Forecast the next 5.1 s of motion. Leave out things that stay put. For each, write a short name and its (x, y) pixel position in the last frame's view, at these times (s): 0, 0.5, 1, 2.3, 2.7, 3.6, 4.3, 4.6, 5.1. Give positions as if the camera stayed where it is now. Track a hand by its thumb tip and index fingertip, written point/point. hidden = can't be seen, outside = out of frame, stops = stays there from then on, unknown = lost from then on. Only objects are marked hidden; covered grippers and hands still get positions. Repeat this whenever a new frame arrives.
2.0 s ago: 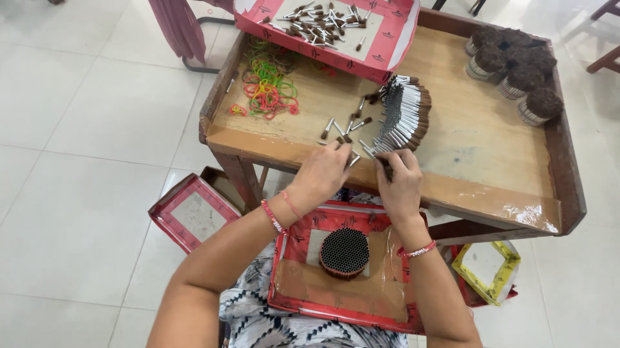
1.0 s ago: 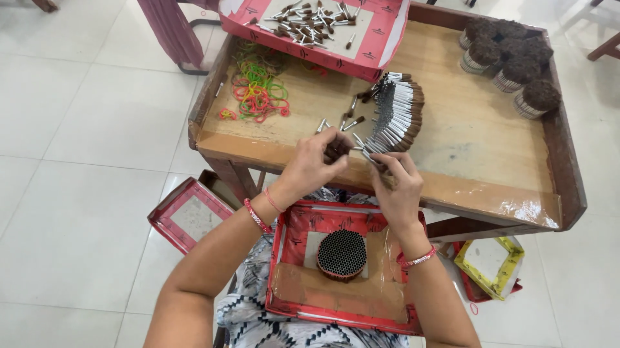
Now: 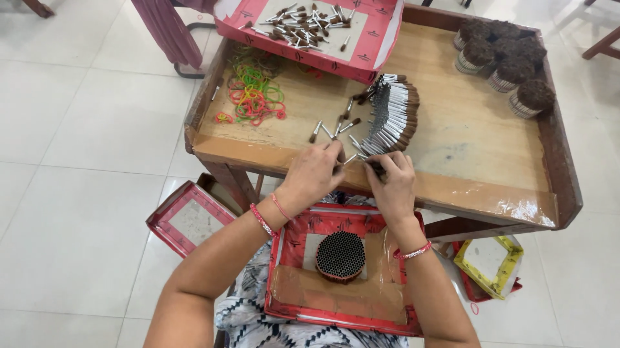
left hand: (341, 168)/(338, 157) (342, 134)/(350, 125) (376, 143)/(370, 119) (375, 166)/(389, 151) (359, 109)/(365, 100) (379, 164)/(379, 156) (386, 159)/(390, 146) (378, 155)/(381, 147) (374, 179)/(382, 171)
right hand: (368, 164)/(370, 159) (361, 170)/(369, 158) (377, 163)/(423, 134) (392, 169)/(407, 153) (398, 167)/(411, 150) (390, 159)/(388, 143) (410, 157)/(401, 148) (415, 152)/(408, 144) (400, 167)/(389, 162)

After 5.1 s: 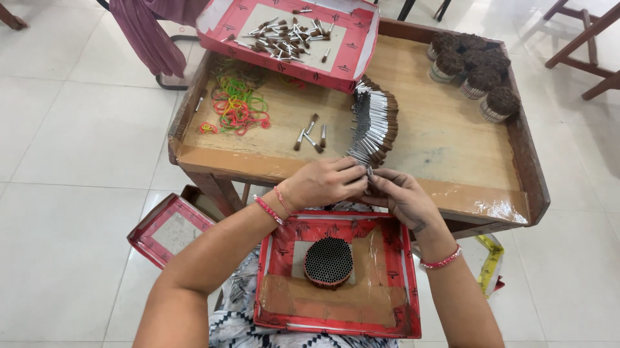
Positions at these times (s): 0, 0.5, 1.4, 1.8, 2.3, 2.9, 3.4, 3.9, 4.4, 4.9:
brush head with metal ferrule: (299, 139) (299, 139) (320, 163) (328, 173) hidden hidden hidden hidden hidden hidden
brush head with metal ferrule: (313, 142) (313, 142) (313, 142) (313, 142) (313, 142) (346, 181) hidden hidden hidden hidden
brush head with metal ferrule: (323, 135) (323, 135) (323, 135) (323, 135) (323, 135) (323, 135) (348, 150) (371, 163) hidden hidden
brush head with metal ferrule: (312, 123) (312, 123) (312, 123) (312, 123) (312, 123) (312, 123) (312, 123) (312, 123) (337, 142) hidden
left hand: (354, 189)/(361, 180) (366, 174)/(357, 163) (292, 145)/(290, 135) (332, 177)/(327, 169) (335, 162)/(333, 153) (335, 180)/(344, 171) (311, 143)/(315, 132) (363, 164)/(355, 157) (333, 149)/(334, 138) (345, 125)/(342, 98)
right hand: (379, 176)/(368, 171) (375, 165)/(370, 155) (352, 172)/(346, 159) (353, 174)/(353, 158) (352, 180)/(355, 168) (366, 176)/(366, 167) (372, 182)/(375, 172) (366, 182)/(374, 168) (384, 175)/(387, 165) (388, 178)/(392, 166)

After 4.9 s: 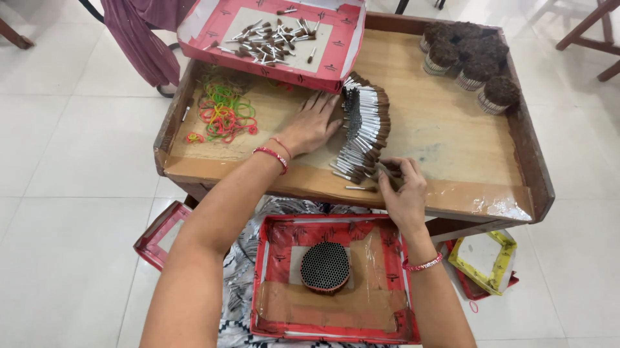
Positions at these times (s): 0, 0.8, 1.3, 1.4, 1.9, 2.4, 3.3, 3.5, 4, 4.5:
left hand: (339, 122)/(334, 96) (324, 110)/(328, 102) (320, 153)/(322, 140) (323, 161)/(324, 148) (328, 157)/(331, 139) (346, 155)/(335, 129) (342, 99)/(336, 90) (348, 86)/(348, 75) (354, 84)/(355, 78) (348, 122)/(344, 110)
right hand: (383, 173)/(386, 161) (376, 180)/(385, 165) (354, 185)/(364, 172) (349, 180)/(359, 170) (355, 181)/(369, 169) (372, 165)/(387, 152) (344, 182)/(391, 128) (351, 178)/(384, 123) (360, 172)/(375, 117) (378, 135)/(389, 126)

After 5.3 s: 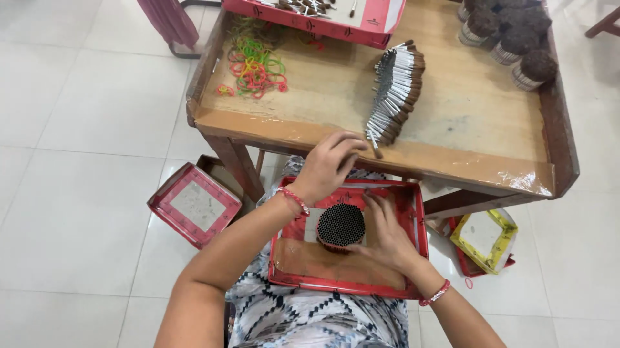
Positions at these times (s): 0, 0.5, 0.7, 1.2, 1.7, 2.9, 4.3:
round banded bundle of brush heads: (341, 226) (335, 227) (336, 221) (296, 71) (288, 47) (275, 53) (275, 46)
pink cardboard tray of loose brush heads: (315, 8) (315, 8) (315, 8) outside outside outside (259, 0)
curved stack of brush heads: (396, 93) (396, 93) (396, 93) (396, 93) (396, 93) (396, 93) (387, 83)
left hand: (356, 158)/(362, 143) (376, 140)/(369, 129) (330, 107)/(324, 99) (264, 13)/(270, 7) (257, 19)/(264, 14) (255, 47)/(252, 36) (370, 95)/(363, 82)
right hand: (352, 241)/(368, 193) (337, 253)/(350, 199) (339, 248)/(352, 190) (293, 101)/(330, 55) (273, 66)/(314, 39) (298, 65)/(305, 44) (404, 102)/(402, 95)

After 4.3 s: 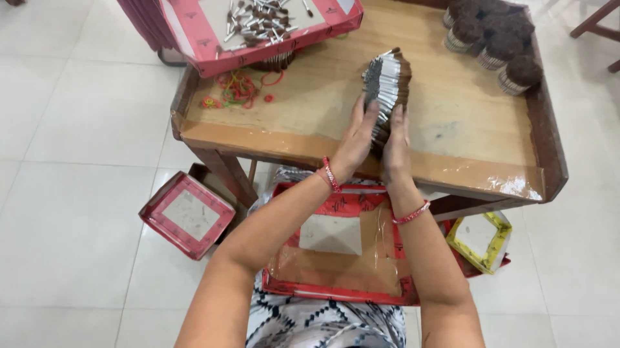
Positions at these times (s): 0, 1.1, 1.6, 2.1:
red cardboard tray with brown tape: (339, 242) (327, 244) stops
left hand: (371, 105)/(362, 91) (271, 230)/(263, 209) (269, 232)/(268, 215) (253, 224)/(248, 204)
right hand: (405, 111)/(401, 102) (387, 213)/(411, 184) (364, 147)/(372, 110) (367, 128)/(370, 117)

